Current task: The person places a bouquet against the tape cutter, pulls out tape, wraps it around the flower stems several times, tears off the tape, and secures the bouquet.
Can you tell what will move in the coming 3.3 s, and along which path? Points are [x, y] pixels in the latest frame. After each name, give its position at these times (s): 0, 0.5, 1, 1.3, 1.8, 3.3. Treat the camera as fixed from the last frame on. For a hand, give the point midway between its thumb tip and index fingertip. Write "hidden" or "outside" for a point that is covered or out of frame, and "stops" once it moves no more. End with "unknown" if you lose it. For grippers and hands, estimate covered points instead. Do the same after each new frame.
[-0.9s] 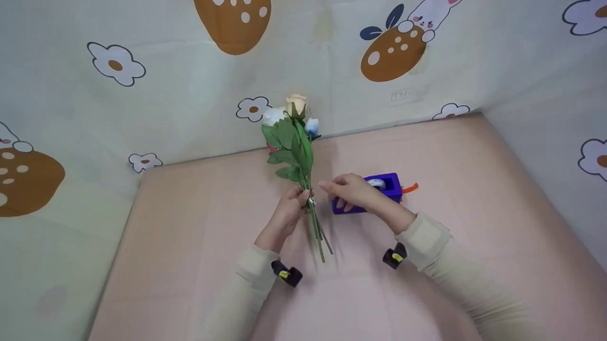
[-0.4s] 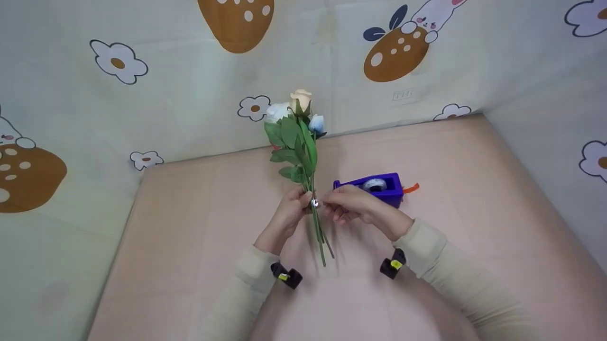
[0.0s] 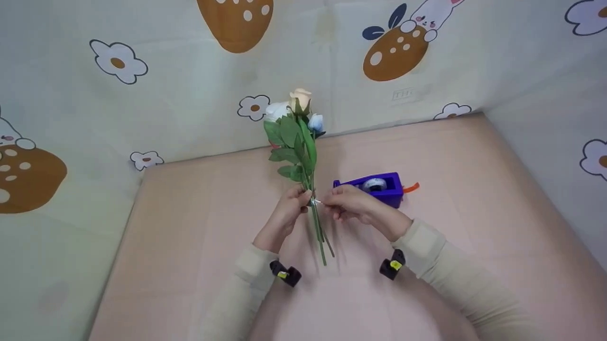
right hand: [319, 207] [317, 211] [310, 214] [309, 215] [309, 210] unknown

